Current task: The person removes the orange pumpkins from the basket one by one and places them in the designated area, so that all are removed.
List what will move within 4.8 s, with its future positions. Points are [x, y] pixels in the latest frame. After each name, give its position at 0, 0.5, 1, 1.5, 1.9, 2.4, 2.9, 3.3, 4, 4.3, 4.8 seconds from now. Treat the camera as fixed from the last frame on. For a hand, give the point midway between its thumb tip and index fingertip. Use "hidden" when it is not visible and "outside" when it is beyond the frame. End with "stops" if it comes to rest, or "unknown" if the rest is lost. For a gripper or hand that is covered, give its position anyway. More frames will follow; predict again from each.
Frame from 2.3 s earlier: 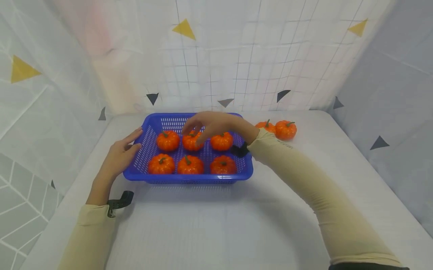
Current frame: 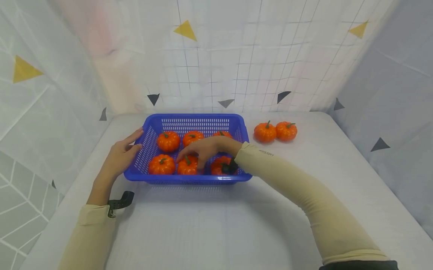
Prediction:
small orange pumpkin: [189, 166] [187, 164] [186, 161] [185, 160] [187, 154] [191, 146] [197, 136] [202, 131] [214, 126] [223, 127] [234, 129]
right hand: [192, 167] [190, 165] [187, 161] [187, 159] [188, 154] [191, 146] [197, 135] [202, 129] [214, 124] [221, 125] [233, 127]

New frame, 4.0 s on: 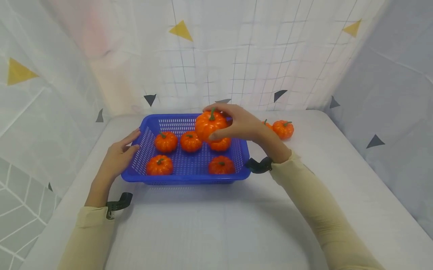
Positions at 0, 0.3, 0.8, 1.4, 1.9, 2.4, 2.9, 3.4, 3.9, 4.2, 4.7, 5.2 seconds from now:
small orange pumpkin: [211, 126] [220, 127] [231, 129] [243, 130] [251, 131] [259, 133] [265, 137] [268, 141] [269, 145] [269, 147] [268, 149] [267, 150]
right hand: [210, 124] [218, 124] [229, 126] [243, 127] [252, 129] [261, 131] [268, 135] [271, 138] [272, 142] [273, 144] stops

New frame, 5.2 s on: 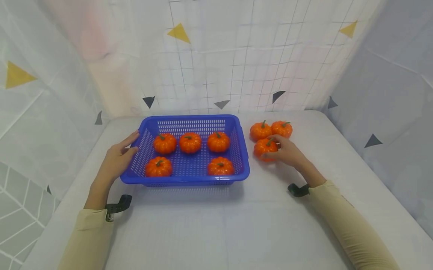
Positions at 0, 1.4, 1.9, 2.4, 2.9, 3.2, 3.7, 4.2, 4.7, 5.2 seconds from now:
small orange pumpkin: [221, 167] [221, 167] [221, 167] [221, 167] [221, 167] [221, 167] [219, 167] [216, 166] [214, 161] [212, 157]
right hand: [270, 147] [272, 145] [277, 139] [251, 141] [228, 157] [225, 164] [223, 166] [219, 168] [214, 163] [213, 157]

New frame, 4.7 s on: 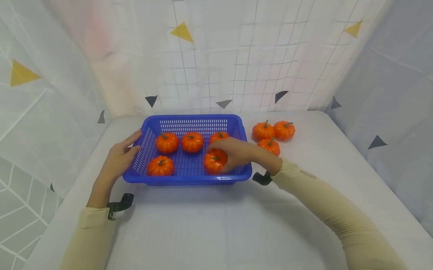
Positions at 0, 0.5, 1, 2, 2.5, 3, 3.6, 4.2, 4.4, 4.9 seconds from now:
small orange pumpkin: [216, 161] [214, 157] [217, 153] [228, 147] [237, 145] [247, 141] [263, 135] [276, 135] [280, 137] [287, 139]
right hand: [216, 163] [215, 157] [217, 152] [229, 146] [238, 144] [247, 139] [264, 134] [277, 134] [281, 137] [288, 138]

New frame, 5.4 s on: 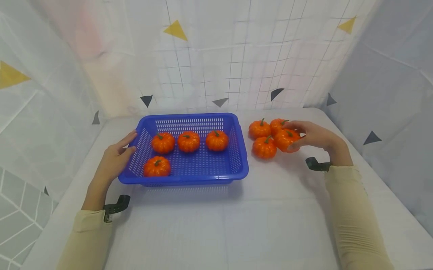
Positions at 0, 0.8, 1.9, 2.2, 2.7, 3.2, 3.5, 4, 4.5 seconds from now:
right hand: [289, 139] [292, 142] [290, 141] [290, 142] [292, 140] [292, 132] [290, 125] [267, 120] [238, 124]

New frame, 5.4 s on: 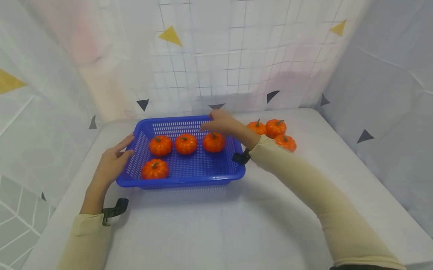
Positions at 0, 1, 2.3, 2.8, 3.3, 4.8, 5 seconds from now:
small orange pumpkin: [214, 143] [212, 144] [204, 144] [203, 143] [201, 138] [210, 128] [214, 128]
right hand: [209, 125] [211, 139] [203, 144] [202, 142] [201, 137] [212, 126] [215, 126]

